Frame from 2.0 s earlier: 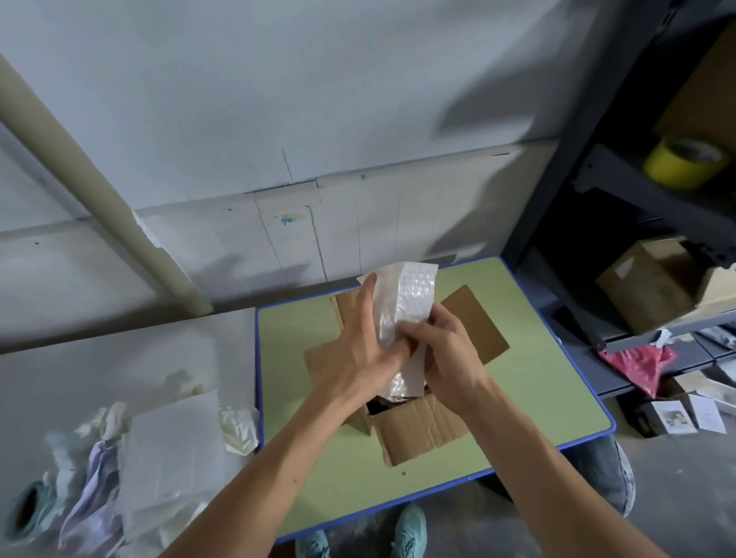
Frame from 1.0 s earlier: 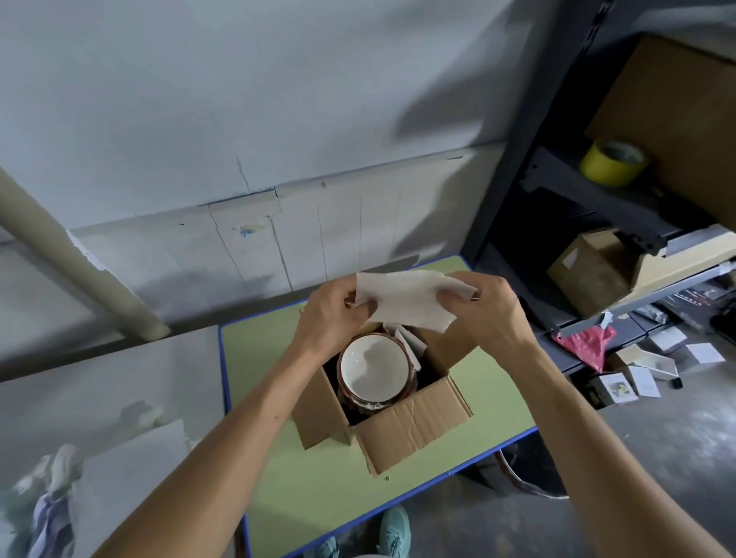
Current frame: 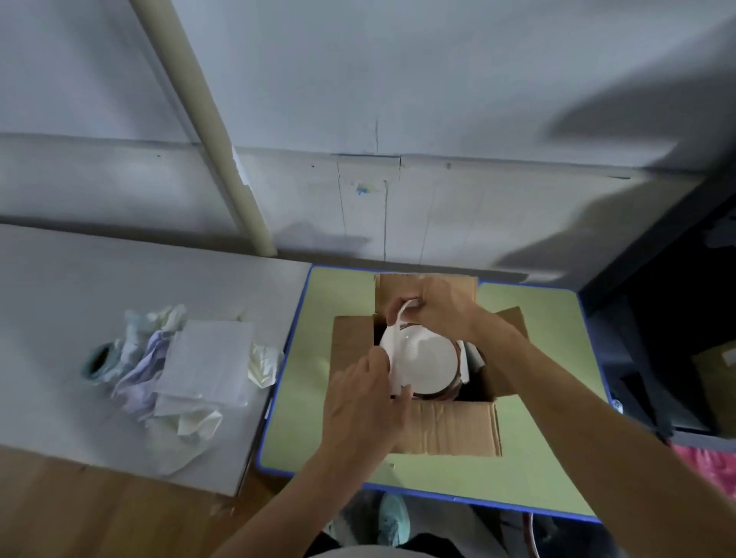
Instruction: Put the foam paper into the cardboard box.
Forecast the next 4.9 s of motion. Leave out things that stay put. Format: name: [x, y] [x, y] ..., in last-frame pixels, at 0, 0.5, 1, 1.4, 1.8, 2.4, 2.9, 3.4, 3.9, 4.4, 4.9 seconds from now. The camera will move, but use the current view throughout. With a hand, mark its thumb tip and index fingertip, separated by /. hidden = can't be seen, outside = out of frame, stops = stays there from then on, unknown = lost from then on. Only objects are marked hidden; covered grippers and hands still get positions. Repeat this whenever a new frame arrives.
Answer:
white foam sheet: [396, 343] [385, 342] [381, 341] stops
white foam sheet: [207, 361] [207, 361] [207, 361] [207, 361] [204, 352] [199, 349] [212, 348] [209, 352] [231, 342] [225, 344] [229, 333]
white bubble-lined foam sheet: hidden hidden hidden hidden hidden hidden hidden hidden [228, 386] [216, 395] [223, 392]
left hand: [411, 377]/[390, 373] [385, 361]/[379, 375] [377, 363]/[376, 373] [252, 349]/[250, 354] [209, 373]/[200, 358] [211, 365]/[205, 347] [201, 357]/[181, 333] [217, 368]/[208, 345] [204, 343]/[188, 321] [187, 332]/[184, 341] [208, 358]/[205, 324]
right hand: [406, 314]/[388, 321] [406, 314]/[385, 319] [389, 320]/[372, 321] [288, 326]/[276, 324] [238, 356]/[251, 343] [239, 341]/[238, 343] [241, 337]/[241, 332] [225, 339]/[232, 333] [262, 323]/[258, 320] [252, 321]/[254, 297] [271, 312]/[273, 310]

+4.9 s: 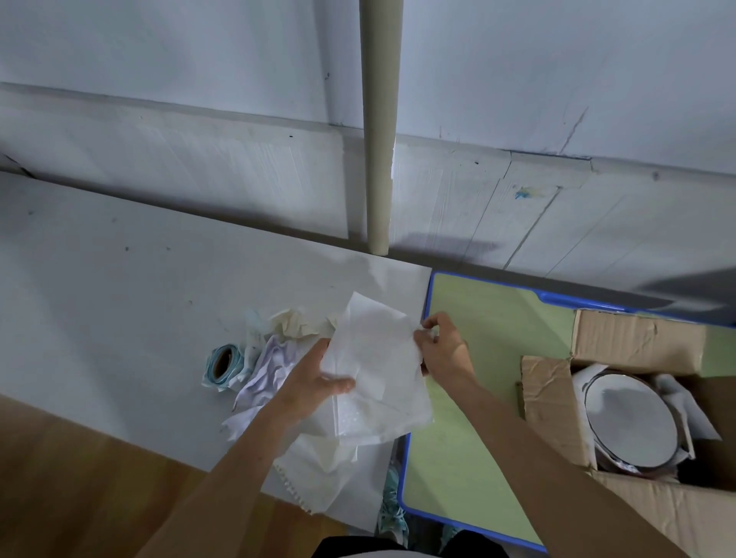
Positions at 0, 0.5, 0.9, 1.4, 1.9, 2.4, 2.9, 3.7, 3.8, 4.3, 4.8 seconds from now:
white foam sheet: [376, 354] [416, 313] [466, 325] [642, 353] outside outside [699, 414] [658, 396] [654, 394] [646, 390] [665, 437]
white bubble-lined foam sheet: [379, 426] [354, 380] [382, 389] stops
left hand: [357, 383]/[348, 340] [316, 379]/[315, 356] [396, 335]/[381, 313] [642, 318]/[578, 266] [622, 384]/[600, 367] [607, 429]/[602, 445] [622, 419]/[605, 417] [591, 423]/[619, 427] [598, 417]/[612, 419] [650, 349]/[596, 326] [687, 325]/[619, 372]
right hand: [422, 333]/[425, 332] [459, 311]/[459, 301] [512, 301]/[507, 285] [683, 284]/[695, 248] outside outside outside/[691, 329] [686, 363]/[641, 329] [681, 365]/[637, 323] [654, 394]/[630, 348] [663, 453]/[634, 387]

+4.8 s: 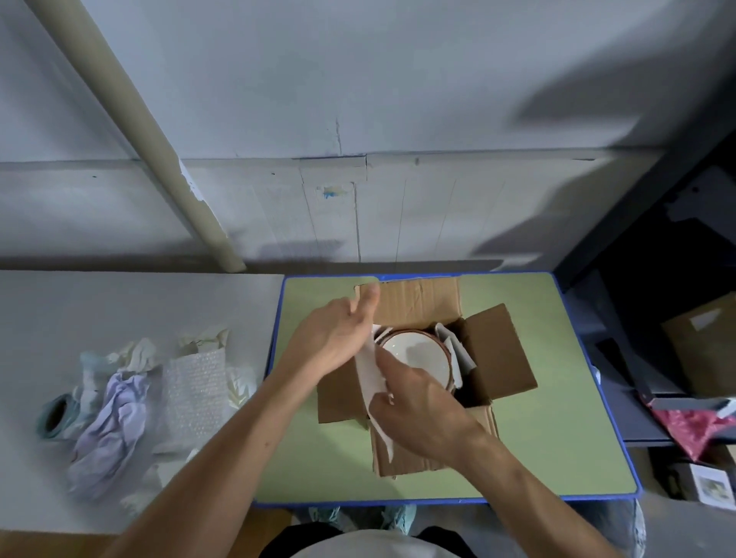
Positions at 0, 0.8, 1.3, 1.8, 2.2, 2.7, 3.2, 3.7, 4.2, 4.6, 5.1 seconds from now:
white foam sheet: [370, 374] [368, 362] [371, 363] [374, 365] [373, 366] [373, 369] [377, 355] [373, 370] [367, 379] stops
white bubble-lined foam sheet: [193, 398] [193, 398] [193, 398] [193, 398] [193, 398] [193, 398] [193, 398] [193, 398] [193, 398] [184, 391] [195, 363]
left hand: [377, 280]/[365, 330] [366, 319]/[377, 319] [363, 336]/[369, 318] [370, 341]/[363, 335] [359, 333]/[364, 335] [372, 344]/[359, 332] [385, 354]/[365, 339] [372, 351]/[363, 336] [225, 373]/[231, 374] [201, 397]/[199, 382] [185, 362]/[171, 344]
right hand: [378, 388]/[359, 340] [377, 372]/[378, 363] [380, 369]/[375, 357] [376, 370]/[387, 382] [376, 371]/[378, 359] [366, 382]/[383, 360] [368, 389]/[385, 392] [373, 376]/[379, 373] [252, 373]/[252, 372] [211, 387]/[230, 379] [232, 345]/[230, 343]

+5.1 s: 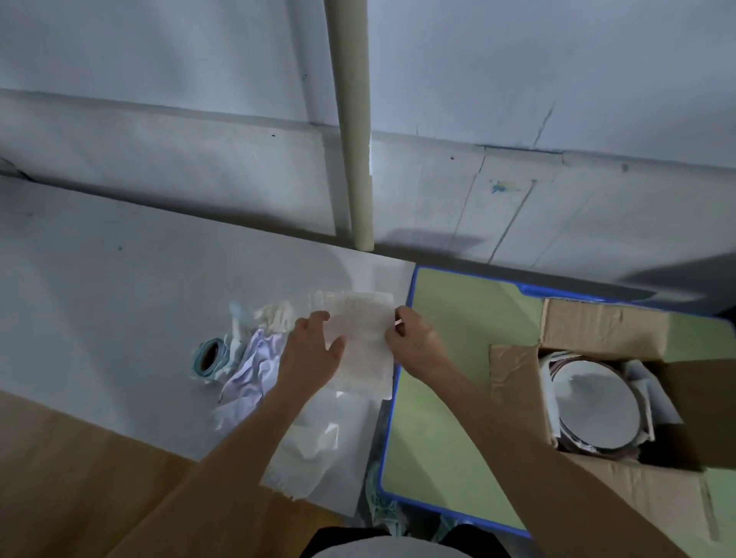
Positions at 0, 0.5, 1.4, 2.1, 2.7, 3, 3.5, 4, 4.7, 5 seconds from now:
white bubble-lined foam sheet: [359, 343] [461, 318] [638, 361] [700, 337] outside outside outside outside outside outside
creased white foam sheet: [652, 395] [652, 395] [652, 395] [652, 395] [652, 395] [664, 420] [659, 416] [666, 403] [664, 364] [694, 370]
left hand: [343, 338]/[327, 315] [424, 290]/[413, 290] [582, 315]/[582, 336] [628, 305]/[624, 308] [655, 400]/[671, 389] [683, 410]/[676, 391] [652, 402]/[649, 394] [653, 369]/[656, 372] [656, 314]/[669, 306] [692, 325]/[718, 309]
right hand: [392, 332]/[392, 329] [516, 311]/[520, 309] outside outside outside outside outside outside outside outside

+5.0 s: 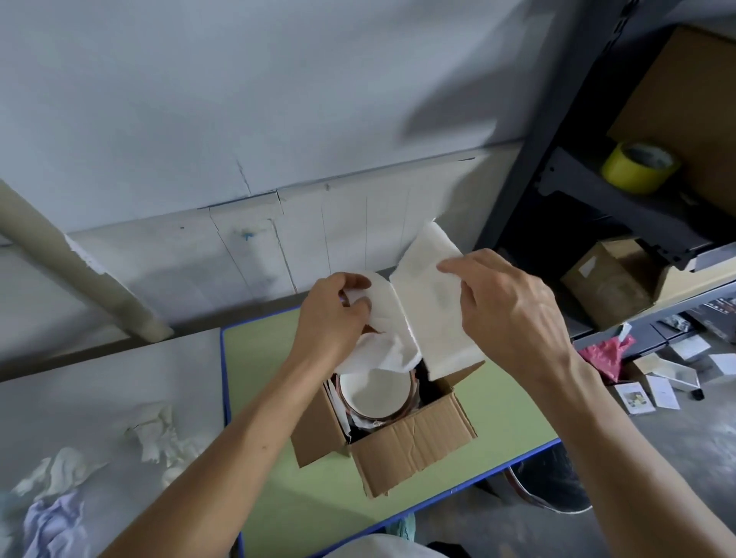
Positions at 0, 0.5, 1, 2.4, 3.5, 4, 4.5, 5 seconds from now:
white bubble-lined foam sheet: [435, 301] [432, 337] [429, 340] [408, 324] [402, 323] [403, 330] stops
left hand: [364, 300]/[374, 281] [407, 284]/[417, 254] [391, 378]/[415, 354] [377, 314]/[388, 288] [379, 316]/[380, 296] [381, 319]/[380, 309] [373, 324]/[396, 307] [374, 331]/[391, 317]
right hand: [475, 284]/[441, 258] [461, 306]/[447, 288] [460, 324]/[442, 310] [449, 318]/[434, 299] [433, 337]/[412, 292] [418, 335]/[402, 299] [430, 340]/[435, 343] [423, 350]/[437, 366]

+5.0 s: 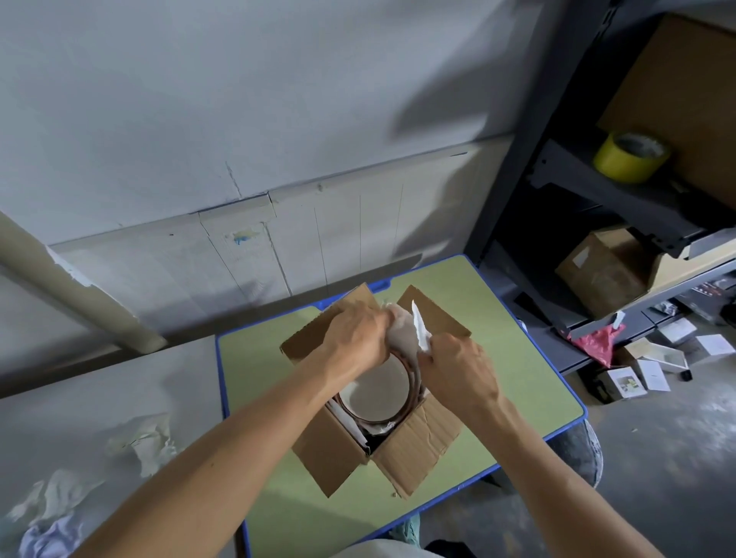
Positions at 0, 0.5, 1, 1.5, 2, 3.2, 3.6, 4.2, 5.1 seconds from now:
white bubble-lined foam sheet: [408, 334] [410, 341] [396, 333] [393, 328] [392, 331] [388, 327] [379, 351] [382, 336] [380, 334]
left hand: [376, 332]/[391, 317] [371, 337]/[395, 316] [383, 366]/[381, 358] [382, 414]/[377, 404] [377, 417]/[384, 405] [379, 416]/[384, 404] [372, 417]/[382, 412] [413, 376]/[413, 350] [384, 370]/[391, 341]
right hand: [427, 350]/[443, 366] [431, 360]/[435, 370] [411, 352]/[431, 380] [405, 350]/[427, 362] [418, 365]/[429, 390] [441, 369]/[415, 374] [432, 384]/[415, 391] [388, 304]/[393, 291] [409, 345]/[404, 346]

